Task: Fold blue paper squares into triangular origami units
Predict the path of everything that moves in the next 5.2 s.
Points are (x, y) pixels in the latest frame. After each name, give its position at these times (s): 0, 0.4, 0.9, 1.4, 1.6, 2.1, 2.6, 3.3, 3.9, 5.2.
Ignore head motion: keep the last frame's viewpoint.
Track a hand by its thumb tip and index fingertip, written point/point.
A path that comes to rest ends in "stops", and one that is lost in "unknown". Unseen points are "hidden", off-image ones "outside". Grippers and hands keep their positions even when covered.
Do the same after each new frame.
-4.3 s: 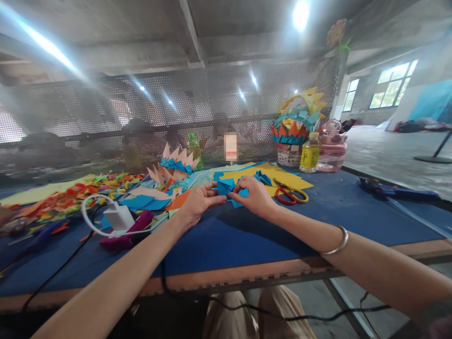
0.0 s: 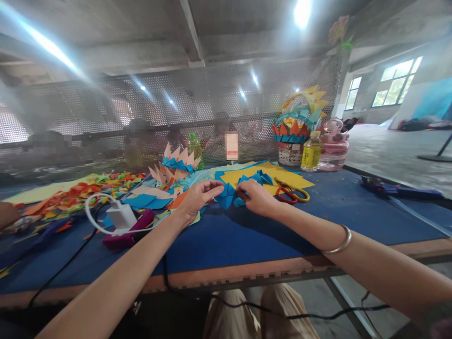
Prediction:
left hand: (223, 187)/(223, 185) (221, 189)/(221, 189) (225, 189)/(226, 189) (226, 194)/(228, 194) (227, 193)/(229, 194) (227, 193)/(229, 195) (226, 190)/(228, 192) (225, 188)/(228, 191) (225, 188)/(227, 190) (220, 185)/(222, 186)

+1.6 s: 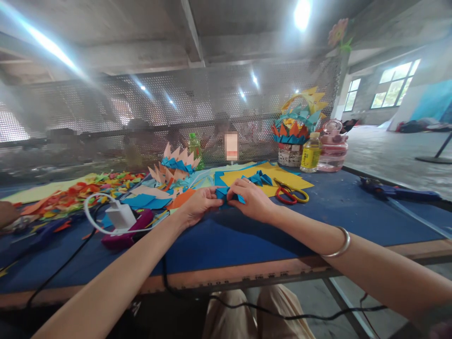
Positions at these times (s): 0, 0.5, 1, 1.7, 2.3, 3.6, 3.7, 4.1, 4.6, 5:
left hand: (227, 194)/(229, 194) (227, 194)/(229, 195) (226, 190)/(228, 192) (225, 189)/(228, 191) (225, 188)/(227, 190) (220, 186)/(222, 187) (219, 185)/(220, 185) (222, 186)/(222, 187) (225, 188)/(224, 191) (225, 188)/(225, 191)
right hand: (230, 201)/(229, 201) (231, 194)/(230, 193) (230, 193)/(222, 192) (229, 195)/(222, 195) (230, 191)/(226, 192) (229, 195)/(224, 198) (230, 192)/(228, 193) (225, 191)/(237, 176) (225, 199)/(235, 177) (224, 197)/(233, 177)

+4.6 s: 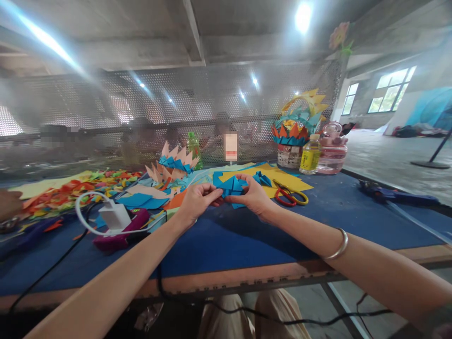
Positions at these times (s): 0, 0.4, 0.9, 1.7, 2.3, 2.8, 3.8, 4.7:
right hand: (224, 200)/(234, 178) (223, 198)/(232, 177) (224, 200)/(231, 181) (225, 201)/(231, 182) (227, 200)/(231, 186) (226, 201)/(230, 188) (232, 191)/(232, 182) (233, 190)/(234, 179)

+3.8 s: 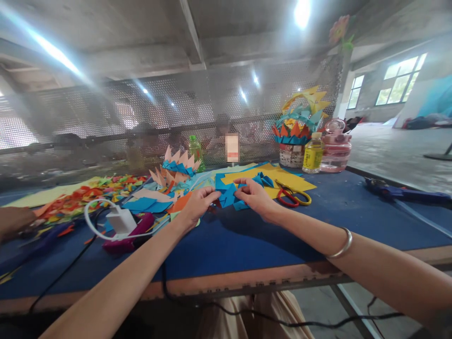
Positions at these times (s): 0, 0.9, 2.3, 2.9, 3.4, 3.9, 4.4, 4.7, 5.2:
right hand: (233, 193)/(233, 183) (234, 192)/(236, 181) (236, 193)/(236, 188) (236, 194)/(234, 191) (233, 195)/(231, 195) (230, 202)/(232, 201) (231, 197)/(233, 198) (232, 196)/(232, 197) (233, 193)/(232, 195)

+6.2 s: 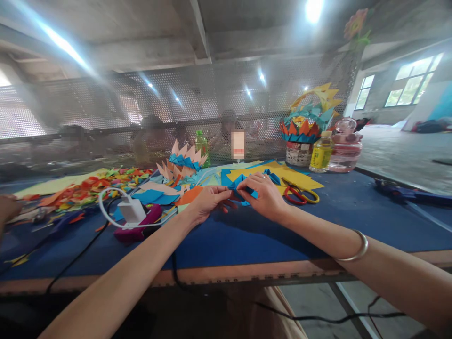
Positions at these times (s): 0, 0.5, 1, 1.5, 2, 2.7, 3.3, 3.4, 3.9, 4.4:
right hand: (239, 190)/(239, 193) (238, 190)/(236, 193) (239, 191)/(235, 195) (238, 192)/(235, 196) (239, 194)/(234, 198) (235, 189)/(244, 172) (234, 198)/(238, 178) (233, 200)/(237, 178) (236, 198)/(237, 180) (235, 195)/(236, 180)

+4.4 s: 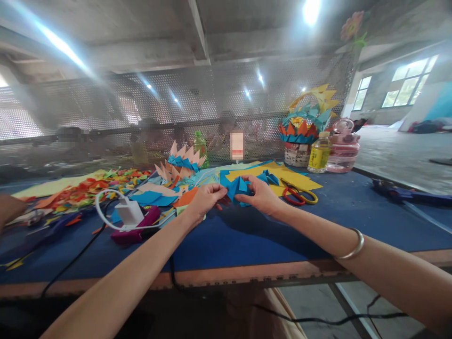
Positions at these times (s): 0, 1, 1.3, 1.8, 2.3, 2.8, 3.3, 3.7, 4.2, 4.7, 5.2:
blue folded origami paper: (239, 189) (241, 188) (239, 187) (237, 187) (237, 186) (237, 185) (237, 185) (235, 184) (231, 182) (239, 184) (238, 186)
left hand: (230, 189)/(230, 191) (234, 193)/(234, 195) (230, 189)/(230, 190) (232, 191)/(233, 191) (232, 190)/(233, 191) (230, 189)/(232, 190) (230, 188)/(232, 190) (230, 188)/(232, 190) (225, 182)/(225, 184) (232, 186)/(232, 188) (231, 187)/(232, 189)
right hand: (233, 197)/(235, 181) (241, 187)/(247, 177) (241, 185)/(245, 178) (237, 193)/(237, 193) (239, 192)/(236, 192) (238, 192)/(229, 194) (237, 194)/(230, 196) (236, 195)/(229, 197) (237, 188)/(240, 185) (232, 190)/(240, 195) (232, 193)/(238, 197)

